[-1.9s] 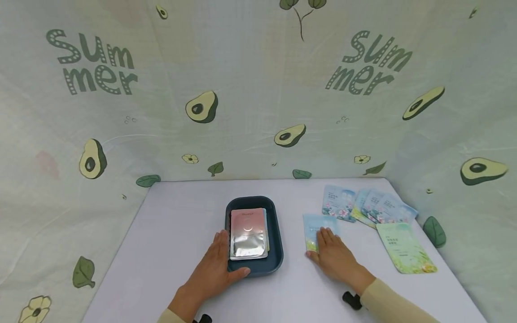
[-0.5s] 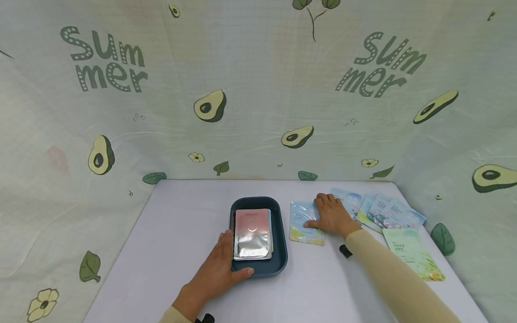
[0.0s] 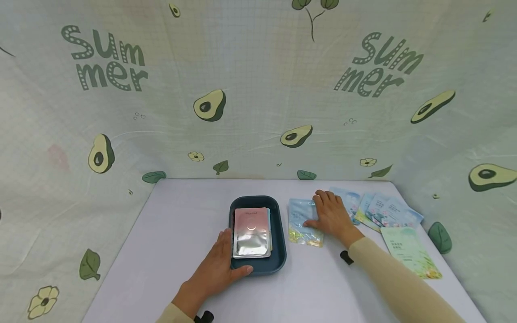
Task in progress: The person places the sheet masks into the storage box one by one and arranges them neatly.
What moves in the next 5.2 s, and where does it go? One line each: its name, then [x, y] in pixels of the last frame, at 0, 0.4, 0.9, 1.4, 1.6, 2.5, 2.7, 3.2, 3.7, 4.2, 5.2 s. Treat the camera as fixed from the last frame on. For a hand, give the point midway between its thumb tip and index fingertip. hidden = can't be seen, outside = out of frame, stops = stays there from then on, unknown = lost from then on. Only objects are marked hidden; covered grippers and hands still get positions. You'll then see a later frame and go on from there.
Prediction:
light blue sheet mask packet with yellow flowers: [305, 222] [307, 218] [304, 220] [307, 211] [302, 204] [253, 228] stops
green sheet mask packet: [410, 251] [410, 251] [410, 251] [410, 251] [410, 251] [410, 251] [410, 251] [410, 251] [410, 251] [410, 251] [350, 234]
right hand: [312, 213] [316, 211] [312, 207] [316, 198] [312, 193] [260, 214] [257, 215] [259, 217] [274, 211] [357, 228] [350, 248]

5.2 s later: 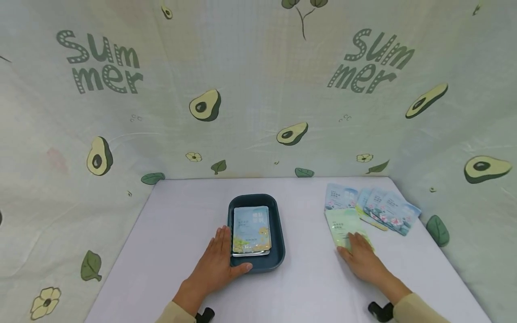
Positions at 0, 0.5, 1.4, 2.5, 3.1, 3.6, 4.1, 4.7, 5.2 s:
green sheet mask packet: [347, 230] [307, 220] [305, 221] [307, 221] [303, 216] [301, 195] [259, 220] [250, 226] [251, 229]
right hand: [348, 243] [306, 239] [305, 215] [313, 214] [311, 207] [312, 183] [266, 204] [258, 217] [292, 199]

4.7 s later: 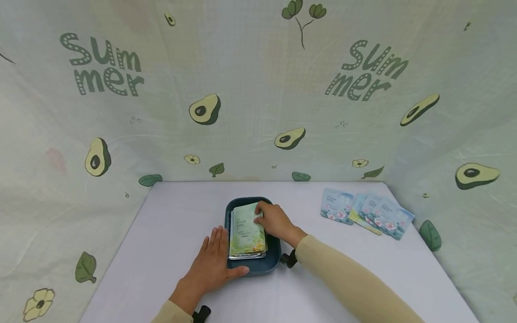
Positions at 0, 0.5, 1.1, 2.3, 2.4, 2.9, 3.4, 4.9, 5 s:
blue sheet mask packet with pink lotus flowers: [337, 205] [337, 205] [336, 203] [325, 223] [325, 223] [325, 222] [324, 222] [312, 220] [311, 220]
right hand: [255, 220] [289, 203] [330, 220] [330, 216] [330, 217] [330, 218] [330, 219] [320, 212] [318, 211]

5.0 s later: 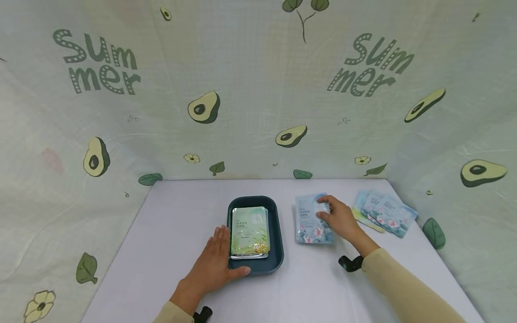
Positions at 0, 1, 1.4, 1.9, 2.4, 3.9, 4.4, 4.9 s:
blue sheet mask packet with pink lotus flowers: [313, 219] [276, 214] [259, 222] [253, 227] [250, 229] stops
right hand: [321, 209] [282, 203] [265, 212] [258, 216] [256, 219] [293, 210] [372, 218] [381, 223]

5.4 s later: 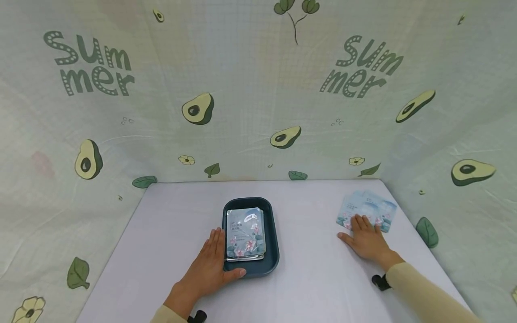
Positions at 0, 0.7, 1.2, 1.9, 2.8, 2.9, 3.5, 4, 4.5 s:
blue sheet mask packet with pink lotus flowers: [355, 214] [319, 224] [319, 226] [317, 227] [317, 223] [319, 221] [316, 218] [311, 214] [300, 203]
right hand: [350, 229] [316, 243] [327, 220] [324, 221] [324, 216] [326, 214] [321, 207] [317, 201] [306, 191]

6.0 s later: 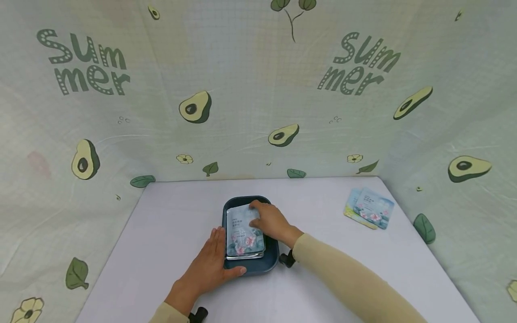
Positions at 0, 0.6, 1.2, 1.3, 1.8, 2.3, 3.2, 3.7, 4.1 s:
blue sheet mask packet with pink lotus flowers: [373, 208] [373, 208] [373, 208] [374, 207] [367, 209] [346, 217] [343, 220] stops
right hand: [250, 217] [267, 209] [345, 213] [353, 215] [355, 223] [339, 239] [349, 216] stops

